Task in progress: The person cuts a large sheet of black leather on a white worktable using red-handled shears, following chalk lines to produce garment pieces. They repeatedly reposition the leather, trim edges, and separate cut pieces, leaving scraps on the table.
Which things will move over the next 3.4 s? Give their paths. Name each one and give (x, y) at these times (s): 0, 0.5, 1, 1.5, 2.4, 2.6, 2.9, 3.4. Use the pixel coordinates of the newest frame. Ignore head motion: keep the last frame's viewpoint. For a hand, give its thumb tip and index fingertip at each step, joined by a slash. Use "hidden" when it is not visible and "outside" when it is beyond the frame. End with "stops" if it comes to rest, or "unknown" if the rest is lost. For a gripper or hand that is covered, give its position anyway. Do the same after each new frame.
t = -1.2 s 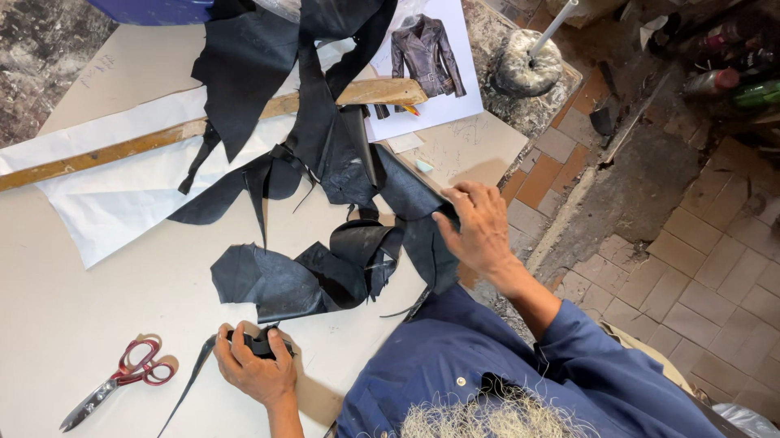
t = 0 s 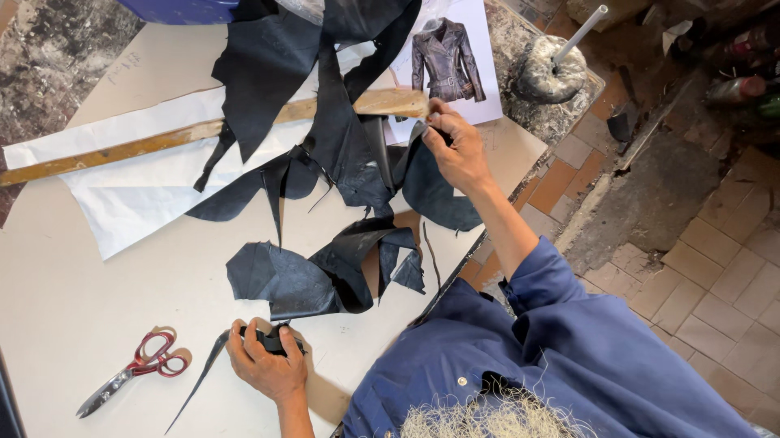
small black leather scrap with thin tail: (268, 339) (269, 339) (275, 342) (259, 357) hidden hidden hidden hidden
curled black leather scraps: (319, 273) (319, 273) (319, 273) (283, 291) (274, 328) (260, 324) (261, 323) (222, 318)
rounded black leather offcut: (433, 185) (368, 209) (339, 215) (343, 206) hidden hidden hidden hidden
large jagged black leather offcut: (268, 73) (268, 73) (268, 73) (268, 73) (268, 73) (264, 64) (262, 68) (300, 224)
left hand: (283, 328)/(254, 323) (284, 328)/(255, 323) (285, 333)/(251, 323) (344, 326)/(263, 306) (344, 337)/(293, 330) (326, 327)/(289, 328) (320, 322)/(288, 325) (319, 308)/(263, 318)
right hand: (424, 132)/(423, 131) (378, 247)/(380, 239) (360, 304)/(341, 281) (383, 220)/(377, 195) (354, 65)/(324, 57) (322, 47)/(311, 47) (267, 66)/(247, 61) (305, 342)/(274, 338)

